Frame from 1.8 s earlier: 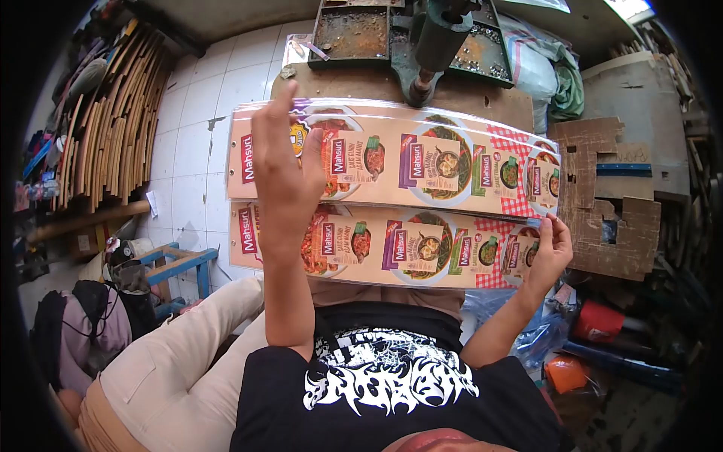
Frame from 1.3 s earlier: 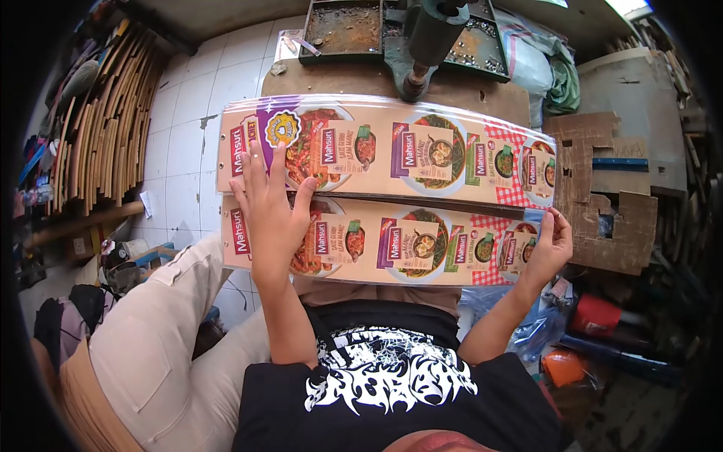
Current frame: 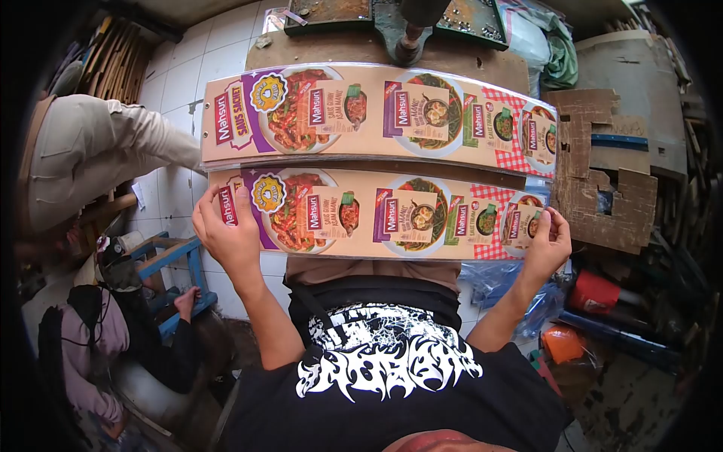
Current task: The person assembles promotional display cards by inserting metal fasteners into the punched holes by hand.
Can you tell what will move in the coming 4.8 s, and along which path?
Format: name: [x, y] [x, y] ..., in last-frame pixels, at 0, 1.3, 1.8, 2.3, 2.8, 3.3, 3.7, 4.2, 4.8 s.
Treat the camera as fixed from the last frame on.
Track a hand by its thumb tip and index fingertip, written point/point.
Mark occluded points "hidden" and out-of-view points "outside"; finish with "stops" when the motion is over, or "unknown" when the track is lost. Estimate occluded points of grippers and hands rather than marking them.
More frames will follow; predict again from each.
Mahsuri sauce display card: [364, 214] [482, 126] [428, 107] [407, 105] [402, 106] [403, 106] [404, 105] [409, 104] [417, 103]
small metal wire fastener: hidden hidden [375, 172] [319, 173] [311, 165] [311, 167] [315, 179] [316, 178] [313, 167]
left hand: [242, 188]/[216, 188] [279, 193]/[278, 156] [314, 171]/[313, 148] [313, 184]/[313, 150] [313, 183]/[310, 148] [308, 185]/[309, 149] [313, 187]/[311, 153] [315, 185]/[312, 154] [312, 184]/[304, 155]
right hand: [547, 212]/[548, 209] [592, 190]/[598, 185] [375, 179]/[382, 162] [333, 176]/[327, 160] [328, 173]/[319, 156] [328, 175]/[318, 158] [333, 176]/[316, 164] [333, 176]/[317, 163] [330, 173]/[322, 159]

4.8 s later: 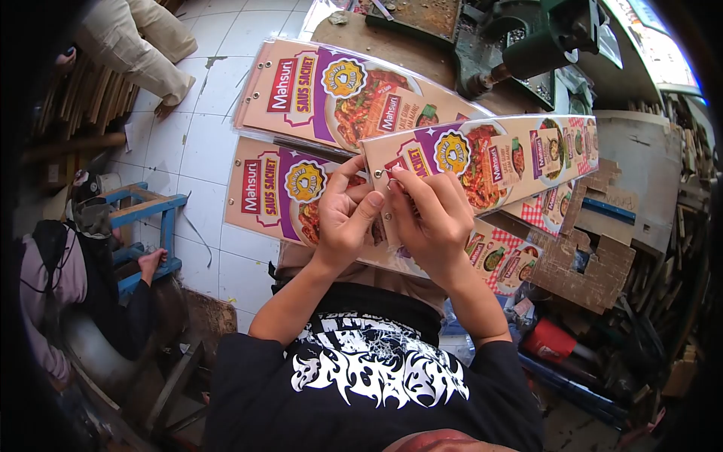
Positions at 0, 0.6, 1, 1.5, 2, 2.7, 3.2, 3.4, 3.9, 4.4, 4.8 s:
small metal wire fastener: [387, 176] [385, 172] [389, 173] [385, 175] [383, 177] [423, 181] [431, 188] [432, 192] [434, 197] [433, 178] [401, 195]
left hand: [376, 192]/[369, 158] [377, 195]/[365, 151] [377, 195]/[377, 161] [375, 195]/[378, 169] [378, 200]/[376, 169] [374, 191]/[367, 167] [361, 181]/[375, 165] [364, 178]/[376, 168] [362, 180]/[371, 172] [386, 215]/[379, 151] [388, 208]/[374, 150]
right hand: [400, 188]/[404, 174] [397, 186]/[399, 172] [400, 187]/[403, 173] [398, 186]/[400, 173] [398, 190]/[400, 172] [422, 192]/[433, 175] [427, 196]/[440, 183] [427, 200]/[440, 188] [429, 204]/[442, 191] [431, 189]/[441, 176] [413, 203]/[417, 190]

